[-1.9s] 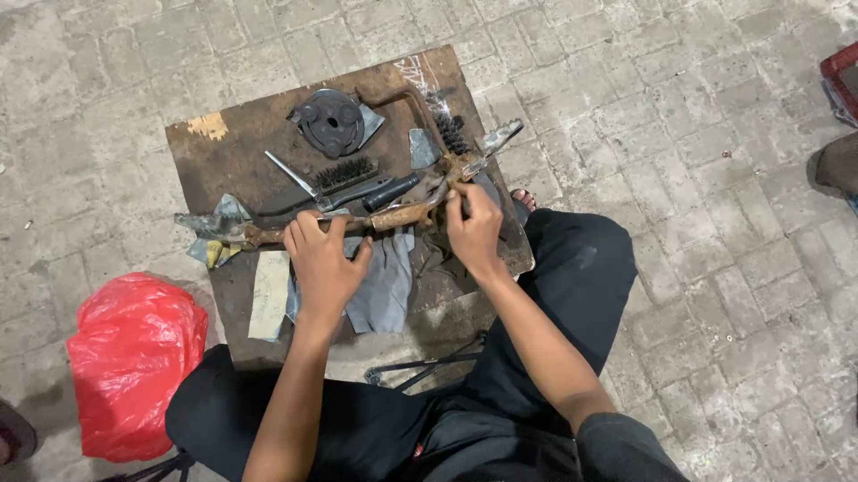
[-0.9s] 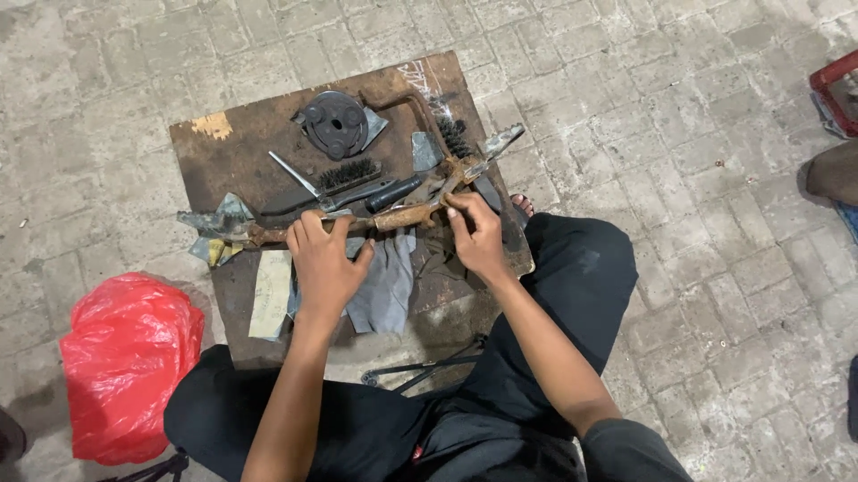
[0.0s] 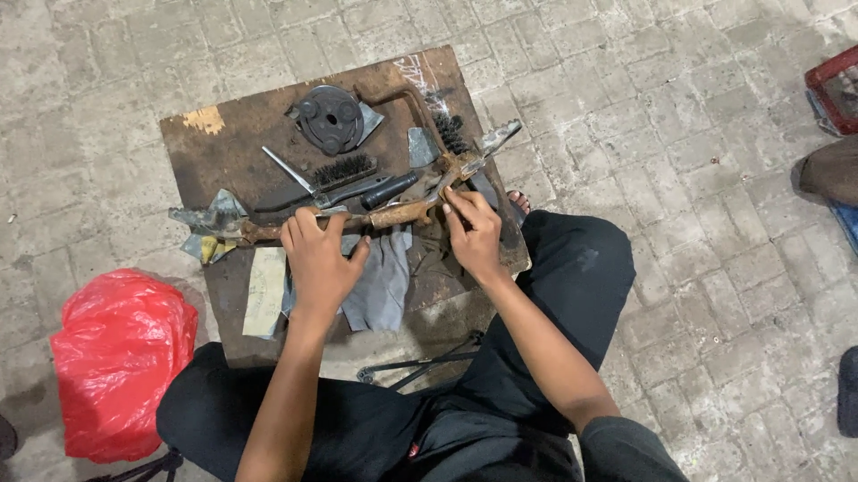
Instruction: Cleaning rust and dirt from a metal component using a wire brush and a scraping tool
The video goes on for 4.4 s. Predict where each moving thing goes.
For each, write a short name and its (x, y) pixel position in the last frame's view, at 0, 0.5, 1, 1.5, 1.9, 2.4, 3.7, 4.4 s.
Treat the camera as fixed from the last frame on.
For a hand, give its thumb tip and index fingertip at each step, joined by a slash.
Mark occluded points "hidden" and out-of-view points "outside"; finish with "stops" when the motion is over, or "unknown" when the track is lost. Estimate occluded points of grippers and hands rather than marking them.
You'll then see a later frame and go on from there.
small brown folded sandpaper: (445, 194) (451, 186) (449, 192) (438, 205) (440, 204) (442, 204) (437, 210) (453, 210)
left hand: (366, 242)/(347, 222) (364, 240)/(348, 221) (364, 239)/(347, 221) (365, 240)/(348, 220) (366, 242)/(347, 221) (366, 243)/(348, 222) (367, 244)/(349, 223) (405, 248)/(395, 209)
right hand: (449, 202)/(445, 186) (452, 193)/(450, 178) (448, 198)/(447, 186) (437, 213)/(438, 202) (442, 206)/(441, 197) (448, 207)/(444, 202) (441, 209)/(440, 208) (451, 214)/(457, 211)

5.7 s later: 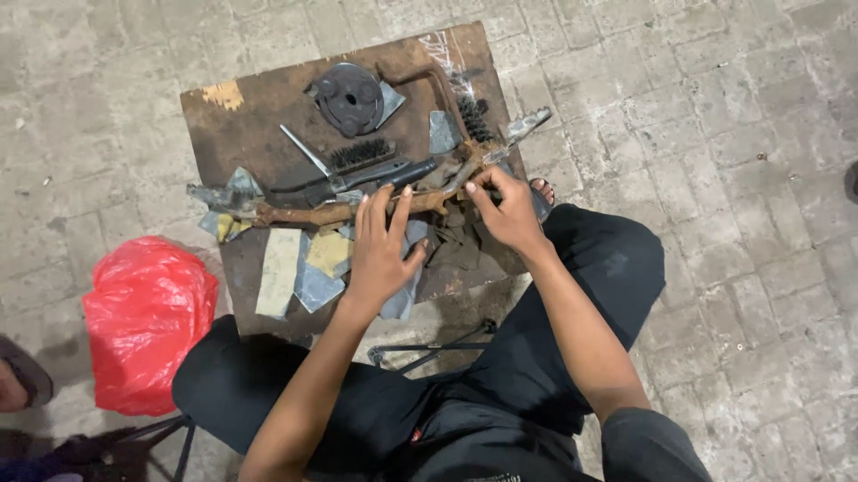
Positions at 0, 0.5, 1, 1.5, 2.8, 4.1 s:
small brown folded sandpaper: (476, 181) (468, 192) (464, 191) (463, 194) (460, 194) (479, 176)
left hand: (423, 236)/(410, 186) (421, 226)/(412, 184) (423, 219)/(415, 179) (425, 223)/(418, 179) (424, 221)/(417, 180) (409, 215)/(414, 182)
right hand: (472, 182)/(473, 190) (476, 190)/(464, 188) (459, 195)/(465, 193) (458, 194)/(461, 192) (459, 191)/(459, 194) (475, 182)/(482, 172)

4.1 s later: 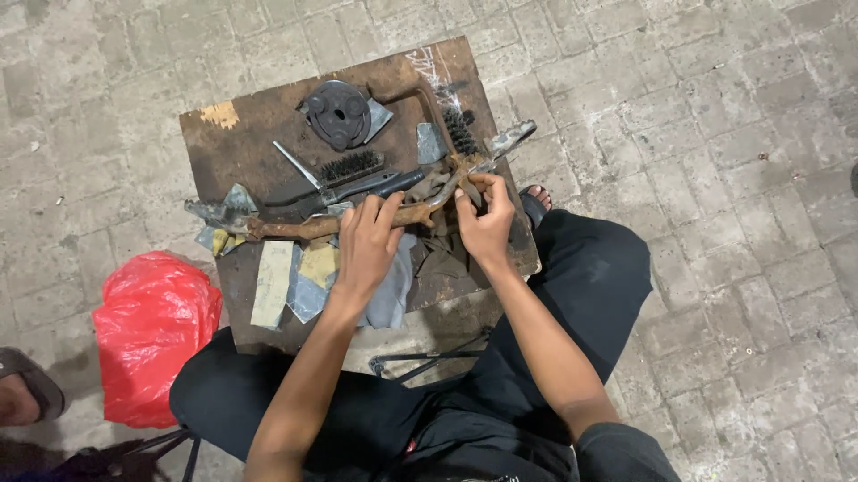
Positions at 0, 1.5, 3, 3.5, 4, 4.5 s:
rusty metal footrest bar: (408, 214) (384, 207) (413, 230) stops
small brown folded sandpaper: (468, 185) (417, 187) (465, 210) stops
left hand: (400, 226)/(402, 194) (397, 214)/(401, 166) (415, 234)/(435, 204) (432, 235)/(435, 204) stops
right hand: (464, 191)/(470, 181) (432, 190)/(407, 178) (467, 214)/(465, 207) (461, 214)/(464, 212) stops

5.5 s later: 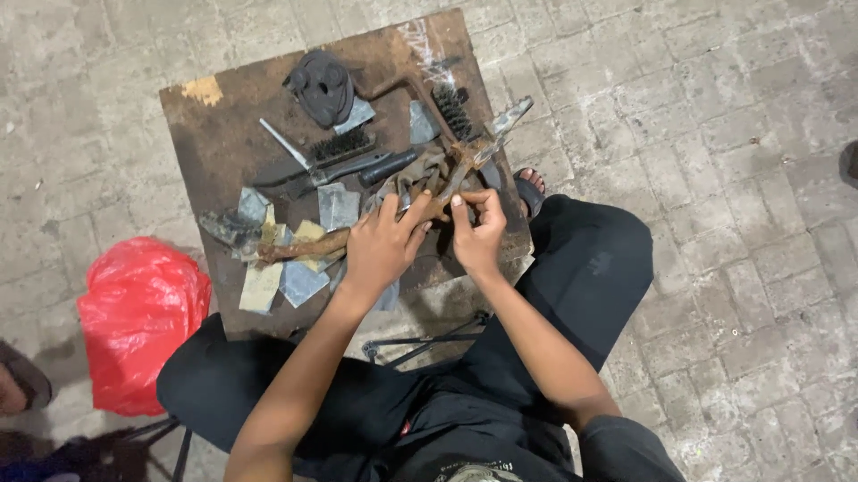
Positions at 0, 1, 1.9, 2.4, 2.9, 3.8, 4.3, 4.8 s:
small brown folded sandpaper: (459, 197) (462, 193) (450, 240) (479, 237) (452, 243) (445, 246) stops
left hand: (427, 220)/(427, 192) (429, 225)/(429, 198) (436, 234)/(427, 192) (436, 235)/(428, 194) (434, 236)/(427, 195) (435, 237)/(433, 195) (427, 235)/(432, 196) (426, 237)/(431, 196)
right hand: (460, 197)/(465, 201) (460, 193)/(464, 197) (452, 245)/(455, 235) (473, 245)/(477, 238) (458, 246)/(456, 245) (450, 254)/(444, 248) (457, 259)/(452, 259) (451, 255)/(450, 253)

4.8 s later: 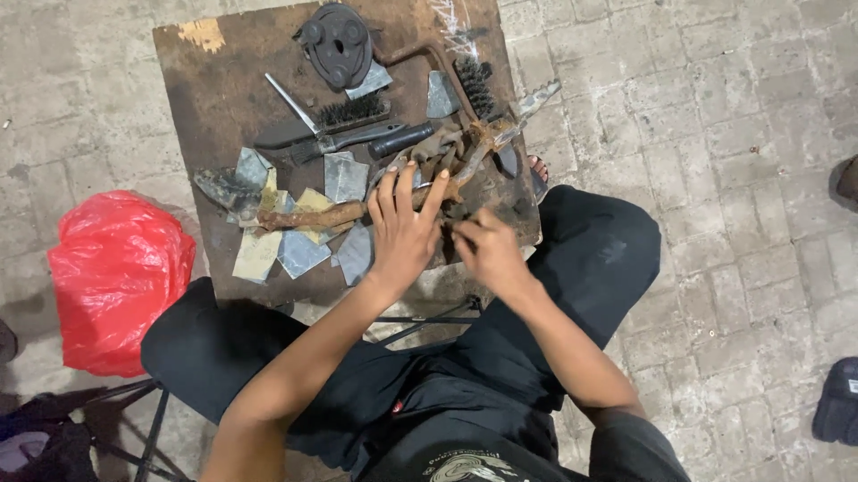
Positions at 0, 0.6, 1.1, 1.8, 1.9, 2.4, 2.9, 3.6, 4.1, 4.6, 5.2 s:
small brown folded sandpaper: (453, 228) (456, 229) (475, 231) (453, 229) (458, 234) (462, 236) (472, 230) (478, 217) (475, 173) (468, 179) (486, 163)
left hand: (430, 214)/(445, 171) (431, 211)/(446, 171) (430, 215)/(445, 172) (431, 212)/(446, 169) (430, 212)/(445, 170) (431, 211)/(447, 168) (433, 212)/(448, 169) (431, 209)/(448, 167) (433, 210)/(446, 169) (434, 210)/(449, 165) (420, 199)/(448, 167)
right hand: (457, 235)/(455, 232) (458, 238)/(456, 243) (487, 226)/(478, 228) (462, 234)/(451, 230) (467, 239)/(457, 235) (467, 243)/(466, 246) (474, 235)/(468, 225) (476, 225)/(489, 236) (479, 197)/(471, 170) (479, 195)/(464, 167) (491, 184)/(483, 158)

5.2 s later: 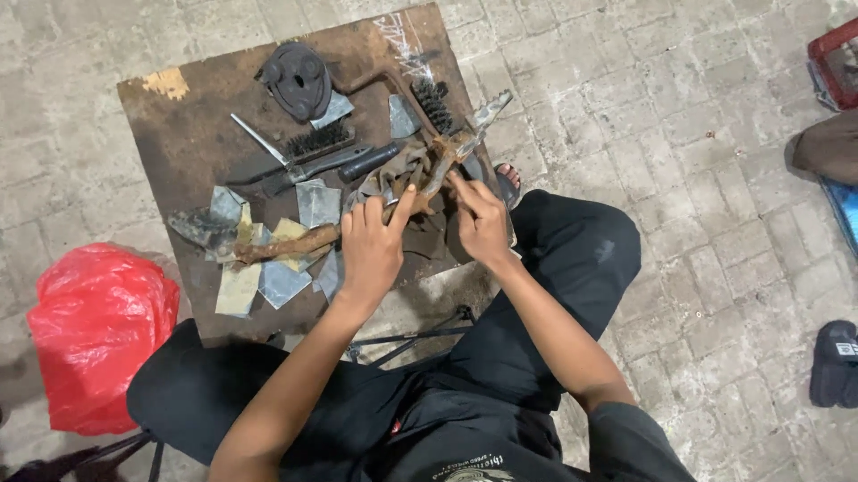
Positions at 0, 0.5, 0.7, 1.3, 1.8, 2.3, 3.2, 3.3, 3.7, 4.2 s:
small brown folded sandpaper: (452, 175) (446, 181) (446, 181) (446, 179) (452, 166) (447, 172) (443, 156) (439, 172) (449, 180) (448, 178)
right hand: (460, 196)/(448, 171) (453, 200)/(442, 175) (452, 200)/(446, 174) (454, 200)/(443, 173) (461, 187)/(451, 156) (457, 193)/(443, 165) (456, 176)/(438, 154) (451, 191)/(435, 169) (458, 195)/(445, 175) (453, 195)/(446, 171)

